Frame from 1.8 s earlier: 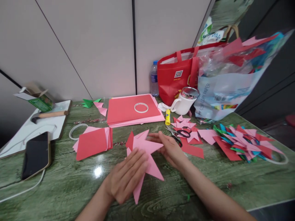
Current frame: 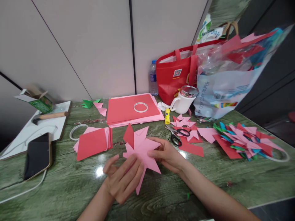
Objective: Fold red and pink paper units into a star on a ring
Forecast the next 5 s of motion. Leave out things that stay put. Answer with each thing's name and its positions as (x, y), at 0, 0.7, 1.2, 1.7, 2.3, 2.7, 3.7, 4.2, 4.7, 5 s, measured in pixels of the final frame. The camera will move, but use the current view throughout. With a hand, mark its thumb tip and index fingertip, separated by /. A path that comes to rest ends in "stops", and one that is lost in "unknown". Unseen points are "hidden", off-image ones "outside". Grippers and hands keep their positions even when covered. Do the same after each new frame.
pink and red origami star: (142, 152) (141, 152) (124, 140) (132, 144) (140, 158) (129, 153) (130, 147) (130, 153) (177, 114) (177, 111)
left hand: (134, 178)/(144, 168) (131, 175)/(145, 166) (125, 140)/(119, 138) (130, 141)/(130, 138) (143, 155)/(147, 149) (138, 149)/(134, 139) (126, 147)/(116, 129) (125, 142)/(126, 138) unknown
right hand: (148, 155)/(144, 142) (148, 155)/(144, 141) (145, 148)/(149, 141) (145, 146)/(146, 138) (143, 149)/(143, 139) (147, 142)/(135, 142) (136, 158)/(134, 159) (140, 159)/(136, 158) (185, 120)/(183, 116) (183, 117)/(181, 116)

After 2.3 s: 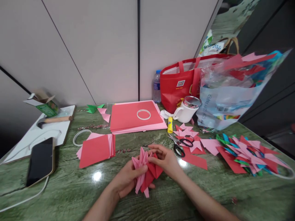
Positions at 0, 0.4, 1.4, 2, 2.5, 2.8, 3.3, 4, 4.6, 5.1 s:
pink and red origami star: (146, 170) (136, 165) (138, 160) (136, 163) (180, 124) (181, 121) (160, 103) (161, 107) (162, 113) (162, 113)
red square paper sheet: (94, 150) (94, 150) (94, 150) (94, 150) (96, 148) (97, 148) (97, 148) (104, 142) (137, 149) (139, 154)
left hand: (149, 166)/(152, 159) (143, 160)/(139, 148) (133, 158)/(122, 138) (130, 151)/(131, 146) unknown
right hand: (148, 159)/(148, 148) (153, 153)/(140, 151) (141, 169)/(139, 169) (143, 168)/(140, 168) (189, 129)/(186, 125) (187, 127)/(184, 125) (167, 108)/(165, 106) unknown

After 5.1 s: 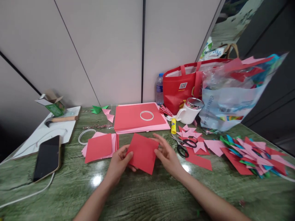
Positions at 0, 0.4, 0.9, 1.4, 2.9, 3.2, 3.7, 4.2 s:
red square paper sheet: (142, 153) (140, 153) (140, 151) (141, 153) (144, 158) stops
left hand: (137, 152)/(136, 146) (132, 147)/(131, 139) (138, 162)/(139, 145) (140, 157)/(133, 140) (141, 156)/(139, 150) stops
right hand: (155, 151)/(152, 138) (151, 156)/(148, 150) (151, 156)/(149, 153) (154, 161)/(151, 147) (148, 160)/(147, 153) (148, 160)/(147, 154) stops

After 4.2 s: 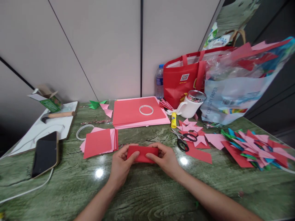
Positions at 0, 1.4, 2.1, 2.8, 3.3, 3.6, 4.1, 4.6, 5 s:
pink and red origami star: (166, 105) (166, 105) (166, 105) (166, 105) (162, 104) (161, 104) (156, 119) (153, 132) (153, 132)
red square paper sheet: (143, 154) (144, 155) (145, 154) (144, 154) (139, 149) (136, 147) (129, 141) (142, 152) (145, 153)
left hand: (140, 152)/(138, 145) (141, 156)/(143, 148) (143, 159)/(143, 148) (144, 158)/(144, 150) (138, 152)/(136, 143) (136, 150)/(134, 142) (129, 145)/(124, 137) (140, 156)/(140, 146) (144, 159)/(144, 148)
right hand: (146, 155)/(147, 150) (146, 155)/(147, 155) (147, 153)/(146, 152) (147, 153)/(147, 155) (168, 107)/(166, 104) (166, 104)/(166, 103) (162, 122)/(161, 120) (147, 153)/(146, 140) (149, 154)/(149, 145)

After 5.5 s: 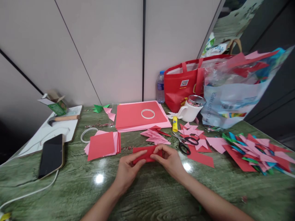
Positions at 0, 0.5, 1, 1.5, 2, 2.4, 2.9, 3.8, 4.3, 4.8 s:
red square paper sheet: (147, 154) (147, 155) (147, 154) (145, 152) (145, 152) (147, 149) (149, 154) (145, 164) (146, 171) (152, 177)
left hand: (146, 160)/(147, 151) (145, 157)/(148, 153) (147, 161)/(148, 150) (145, 158)/(144, 147) (144, 156)/(143, 143) (143, 153)/(132, 140) (144, 156)/(142, 155) (141, 154)/(141, 145) (143, 153)/(144, 151) (148, 158)/(147, 165)
right hand: (150, 155)/(155, 155) (150, 157)/(151, 156) (149, 159)/(153, 155) (157, 155)/(160, 150) (151, 158)/(153, 142) (152, 155)/(152, 149) (158, 143)/(151, 148) (154, 155)/(148, 147) (149, 159)/(149, 157) (150, 162)/(150, 162)

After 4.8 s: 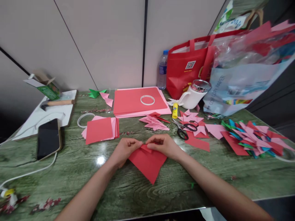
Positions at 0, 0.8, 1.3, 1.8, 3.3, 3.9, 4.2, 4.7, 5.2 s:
red square paper sheet: (148, 160) (150, 161) (151, 160) (150, 158) (152, 157) (153, 153) (151, 152) (148, 148) (148, 147)
left hand: (145, 143)/(144, 149) (148, 146)/(146, 147) (149, 146)/(146, 147) (143, 146)/(144, 145) (140, 155)/(147, 148) (136, 160)/(148, 150) (135, 160)/(145, 147) (135, 169)/(144, 160) (134, 166)/(145, 160)
right hand: (147, 146)/(147, 146) (148, 148)/(148, 145) (148, 146)/(147, 146) (150, 145)/(147, 144) (150, 149)/(146, 144) (157, 150)/(153, 148) (148, 173)/(145, 168) (149, 165)/(148, 166) (150, 158)/(146, 158)

